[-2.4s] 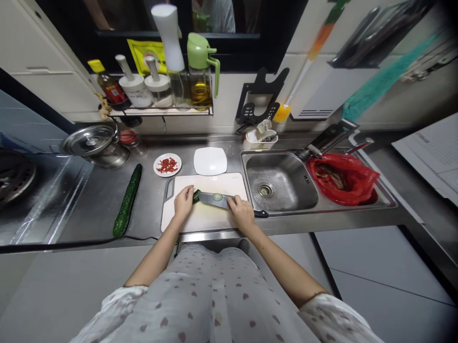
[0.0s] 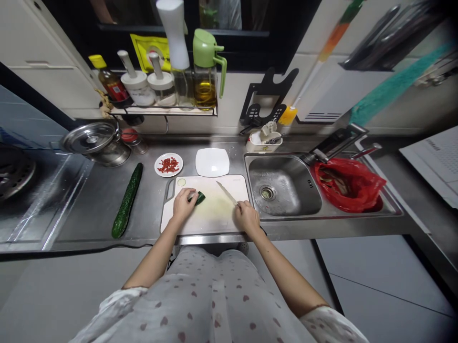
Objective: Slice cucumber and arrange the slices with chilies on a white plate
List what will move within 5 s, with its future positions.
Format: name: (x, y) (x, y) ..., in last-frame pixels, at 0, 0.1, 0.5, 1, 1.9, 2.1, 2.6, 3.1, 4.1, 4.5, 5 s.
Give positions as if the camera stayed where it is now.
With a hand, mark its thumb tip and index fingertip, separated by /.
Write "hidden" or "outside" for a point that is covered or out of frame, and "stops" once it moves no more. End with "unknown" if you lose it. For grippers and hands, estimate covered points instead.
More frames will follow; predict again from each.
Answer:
kitchen knife with black handle: (232, 199) (230, 198) (225, 201) (217, 204) (215, 206) (215, 207) (212, 204) (212, 205) (209, 203) (211, 206) (208, 202)
short cut piece of cucumber: (196, 198) (195, 198) (200, 205) (201, 208) stops
left hand: (197, 194)/(196, 191) (199, 198)/(197, 192) (204, 207)/(203, 199) (207, 209)/(207, 202) stops
right hand: (238, 206)/(236, 206) (236, 205)/(235, 206) (229, 206)/(228, 208) (222, 210)/(222, 210) (221, 215)/(221, 214) (223, 216)/(220, 215) (220, 214)/(217, 212) (221, 216)/(217, 213) (216, 211)/(213, 209) (220, 216)/(216, 213) (214, 210)/(212, 207)

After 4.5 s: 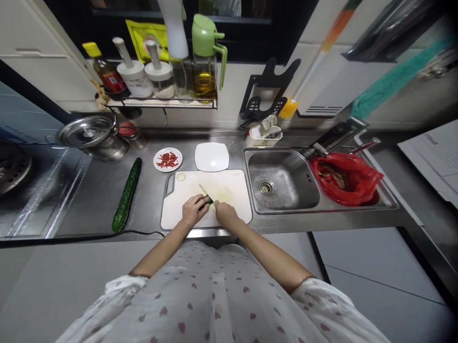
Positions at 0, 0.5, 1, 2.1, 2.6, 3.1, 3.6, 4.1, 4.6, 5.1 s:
kitchen knife with black handle: (211, 200) (208, 196) (211, 200) (208, 196) (210, 198) (216, 207) (211, 200) (209, 197) (216, 205) (220, 203)
right hand: (220, 209)/(216, 207) (214, 204)/(211, 201) (220, 210)/(216, 208) (213, 205)/(211, 202) (216, 206)/(213, 205) (226, 217)/(221, 215) (219, 208)/(214, 207) (214, 204)/(212, 202) (225, 215)/(221, 213) (227, 212)/(225, 210)

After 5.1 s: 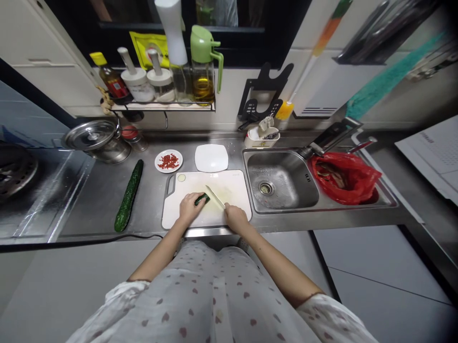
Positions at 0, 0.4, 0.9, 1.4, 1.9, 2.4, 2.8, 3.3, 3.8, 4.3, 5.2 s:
kitchen knife with black handle: (220, 202) (224, 200) (222, 201) (222, 201) (229, 198) (230, 198) (230, 198) (232, 192) (225, 194) (215, 196) (214, 199)
thin cucumber slice: hidden (219, 196) (215, 196) (214, 195) (189, 179) stops
left hand: (204, 199)/(205, 194) (199, 194)/(201, 191) (210, 192)/(210, 188) (213, 191)/(213, 190) (187, 179)/(184, 177) (182, 179)/(181, 175) (183, 178)/(182, 177) (193, 187)/(194, 186) (197, 194)/(199, 195) (206, 198)/(205, 195) (207, 202)/(208, 198)
right hand: (227, 211)/(225, 209) (229, 204)/(225, 198) (227, 203)/(221, 197) (227, 203)/(220, 197) (238, 204)/(232, 196) (237, 203)/(232, 197) (237, 203)/(233, 197) (237, 199)/(236, 195) (229, 199)/(229, 203) (220, 202)/(221, 203) (220, 207)/(219, 206)

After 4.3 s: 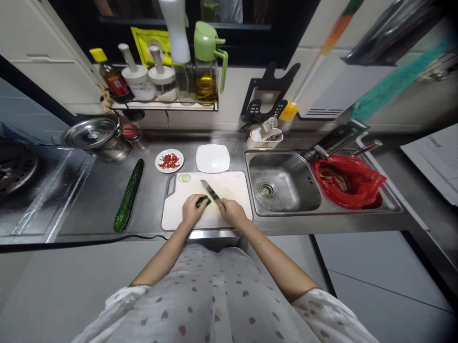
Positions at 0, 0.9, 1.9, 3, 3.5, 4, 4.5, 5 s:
right hand: (221, 204)/(222, 205) (221, 209)/(220, 208) (224, 214)/(220, 211) (223, 213)/(217, 209) (220, 212)/(216, 208) (217, 208)/(212, 204) (223, 216)/(218, 211) (216, 208)/(212, 205)

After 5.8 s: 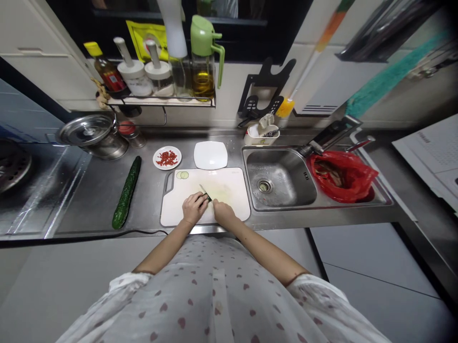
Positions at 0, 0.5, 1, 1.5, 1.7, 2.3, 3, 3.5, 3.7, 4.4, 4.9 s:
kitchen knife with black handle: (210, 198) (210, 197) (206, 192) (211, 198) (214, 202) (218, 208) (223, 202) stops
left hand: (207, 200)/(207, 197) (207, 200)/(207, 197) (206, 200)/(207, 197) (207, 200)/(207, 196) (207, 200)/(207, 196) (206, 199)/(207, 196) (205, 197)/(205, 194) (205, 198)/(202, 197) (202, 198)/(201, 194) (211, 191)/(211, 188) (212, 188)/(211, 188)
right hand: (219, 209)/(214, 206) (218, 207)/(213, 205) (209, 200)/(209, 198) (218, 207)/(214, 204) (222, 212)/(218, 209) (229, 220)/(223, 216) (233, 212)/(229, 208) (226, 204)/(224, 200) (226, 203)/(224, 199) (223, 202)/(219, 198) (230, 202)/(225, 198)

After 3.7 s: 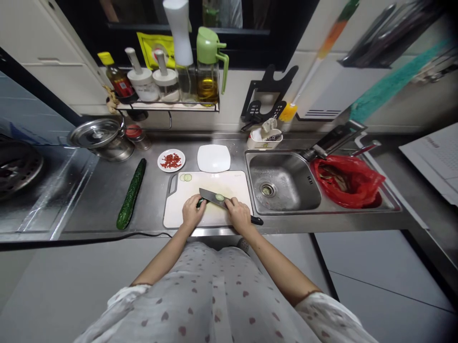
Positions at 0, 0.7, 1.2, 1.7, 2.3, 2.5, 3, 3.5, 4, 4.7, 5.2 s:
kitchen knife with black handle: (223, 202) (221, 202) (225, 203) (231, 201) (234, 202) (234, 201) (233, 198) (225, 195) (219, 197) (218, 198) (215, 200)
thin cucumber slice: (220, 197) (216, 197) (215, 190) (194, 180) (192, 177) stops
left hand: (204, 201)/(204, 197) (214, 194)/(213, 191) (215, 190)/(214, 190) (191, 180)/(187, 178) (190, 181)/(187, 175) (191, 182)/(188, 175) (190, 182)/(187, 175) (203, 196)/(203, 193) (208, 199)/(206, 196) stops
right hand: (229, 206)/(226, 202) (226, 205)/(221, 201) (232, 205)/(228, 201) (239, 206)/(236, 202) (241, 208)/(237, 203) (241, 208)/(238, 202) (241, 205)/(238, 201) (228, 201)/(228, 202) (224, 203)/(224, 202) (223, 205)/(223, 205) (221, 207)/(221, 207)

